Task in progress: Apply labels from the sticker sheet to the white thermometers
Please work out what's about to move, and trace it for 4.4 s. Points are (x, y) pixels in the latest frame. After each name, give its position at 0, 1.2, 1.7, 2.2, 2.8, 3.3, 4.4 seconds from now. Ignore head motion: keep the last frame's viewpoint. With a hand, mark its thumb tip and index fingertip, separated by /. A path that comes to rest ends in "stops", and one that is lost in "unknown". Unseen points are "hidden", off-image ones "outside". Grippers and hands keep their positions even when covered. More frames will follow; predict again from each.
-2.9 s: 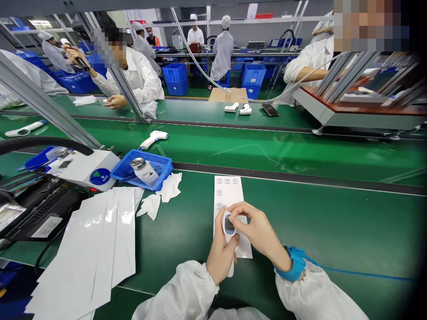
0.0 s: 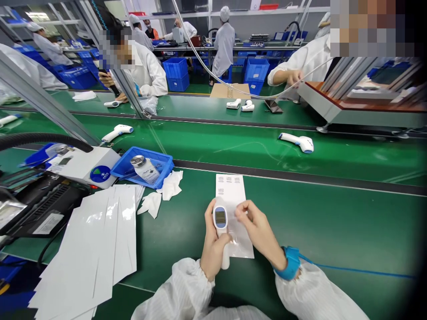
white infrared thermometer: (222, 231) (209, 123) stops
white infrared thermometer: (298, 141) (281, 129) (236, 190) (218, 225) (209, 220) (210, 216) (228, 230)
small clear printed label: hidden hidden hidden hidden (221, 223) (220, 223) (228, 218)
right hand: (234, 210)/(236, 216) (279, 128)/(281, 128) (246, 182)/(237, 173) (226, 210)/(217, 196) (228, 221)/(221, 216) (223, 225)/(223, 228) (232, 211)/(232, 214)

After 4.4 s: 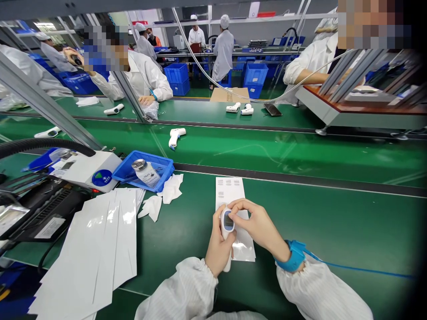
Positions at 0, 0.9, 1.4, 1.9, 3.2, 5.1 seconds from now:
white infrared thermometer: (228, 234) (228, 234) (228, 235) (227, 234) (225, 232) (199, 136)
white infrared thermometer: hidden hidden hidden (303, 131) (303, 131) (262, 132)
left hand: (234, 228)/(225, 205) (235, 229)/(226, 206) (229, 224)/(222, 206) (230, 223)/(223, 206) (234, 239)/(220, 204) (195, 202)/(192, 193)
right hand: (232, 214)/(232, 217) (231, 212)/(233, 216) (231, 212)/(232, 216) (231, 212)/(231, 216) (226, 225)/(221, 204) (256, 147)/(255, 145)

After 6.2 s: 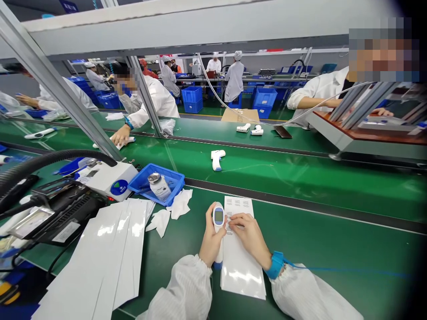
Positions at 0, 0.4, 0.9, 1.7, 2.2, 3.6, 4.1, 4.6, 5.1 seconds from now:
white infrared thermometer: (218, 231) (219, 231) (218, 232) (236, 262) (237, 263) stops
small clear printed label: (230, 230) (230, 230) (229, 230) (237, 247) (237, 246) (237, 246) (238, 245) (238, 246) (240, 249)
left hand: (226, 227)/(215, 204) (226, 227)/(214, 204) (227, 226)/(214, 203) (245, 257)/(231, 229) (246, 255)/(231, 228) (236, 249)/(229, 230) (236, 249)/(230, 230) (236, 251)/(230, 230) (245, 273)/(232, 230)
right hand: (230, 224)/(228, 227) (234, 225)/(230, 227) (230, 233)/(229, 236) (241, 242)/(242, 245) (241, 239)/(241, 242) (241, 239)/(240, 241) (238, 242)/(236, 236) (239, 234)/(232, 234) (238, 245)/(235, 237)

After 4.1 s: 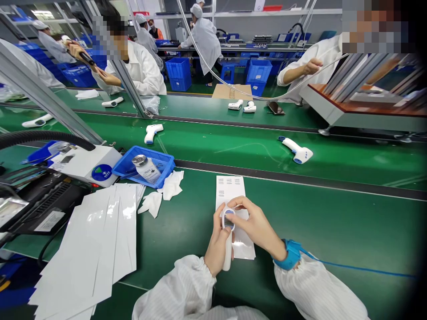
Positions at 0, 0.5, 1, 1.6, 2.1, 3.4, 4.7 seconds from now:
white infrared thermometer: (228, 234) (228, 234) (230, 235) (222, 229) (223, 146) (158, 137) (158, 137)
white infrared thermometer: (298, 150) (298, 150) (298, 150) (298, 150) (298, 150) (208, 192) hidden
small clear printed label: (229, 219) (229, 219) (231, 222) (220, 217) hidden hidden hidden
left hand: (228, 222)/(222, 206) (227, 223)/(222, 206) (236, 242)/(224, 206) (232, 235)/(216, 200) (225, 212)/(222, 198) (217, 187)/(204, 169) (81, 249)/(43, 246)
right hand: (229, 216)/(228, 211) (230, 209)/(223, 209) (229, 219)/(226, 212) (227, 228)/(225, 207) (226, 160)/(231, 155) (225, 190)/(220, 191) (241, 237)/(245, 239)

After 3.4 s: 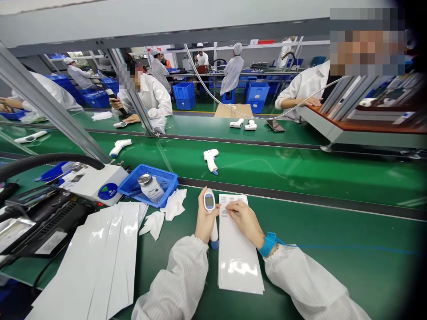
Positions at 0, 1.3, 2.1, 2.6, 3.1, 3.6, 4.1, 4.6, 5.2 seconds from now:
white infrared thermometer: (211, 215) outside outside (214, 254) (237, 255) (236, 258) stops
small clear printed label: (225, 212) hidden hidden (234, 281) (237, 239) (236, 242) stops
left hand: (221, 208)/(207, 188) (82, 277)/(45, 273) outside (227, 246)/(207, 219) (246, 249)/(230, 222) (244, 255)/(231, 225) (244, 255)/(229, 225) (244, 255)/(230, 225) (234, 247)/(227, 226)
right hand: (229, 211)/(224, 212) (247, 266)/(253, 269) unknown

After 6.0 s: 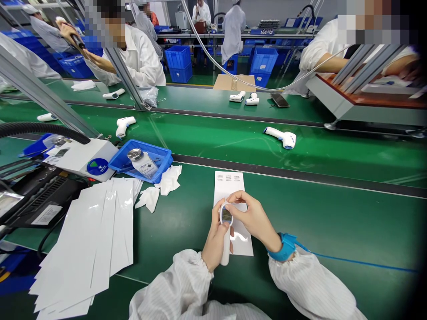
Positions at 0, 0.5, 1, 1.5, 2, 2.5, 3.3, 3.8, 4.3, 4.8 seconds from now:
white infrared thermometer: (225, 228) (223, 232) (225, 234) (211, 220) (210, 142) (160, 129) stops
white infrared thermometer: (282, 137) (282, 137) (282, 137) (282, 137) (282, 137) (247, 126) (224, 222) (224, 217) (220, 217) (171, 228)
small clear printed label: (226, 213) (223, 214) (227, 217) (209, 201) hidden hidden hidden hidden hidden hidden
small clear printed label: hidden hidden (237, 178) (237, 178) (237, 178) (237, 178) (237, 178) (237, 177) (240, 200) (202, 200)
left hand: (225, 219)/(222, 201) (224, 211)/(223, 203) (229, 229)/(221, 202) (212, 201)/(207, 190) (208, 196)/(206, 187) unknown
right hand: (229, 206)/(229, 204) (227, 226)/(221, 206) (231, 219)/(225, 208) (221, 216)/(221, 211) (211, 154)/(213, 145) (248, 134)/(252, 132) (240, 183)/(237, 179) (237, 173)/(235, 175) (241, 200)/(242, 202) (207, 195)/(208, 196)

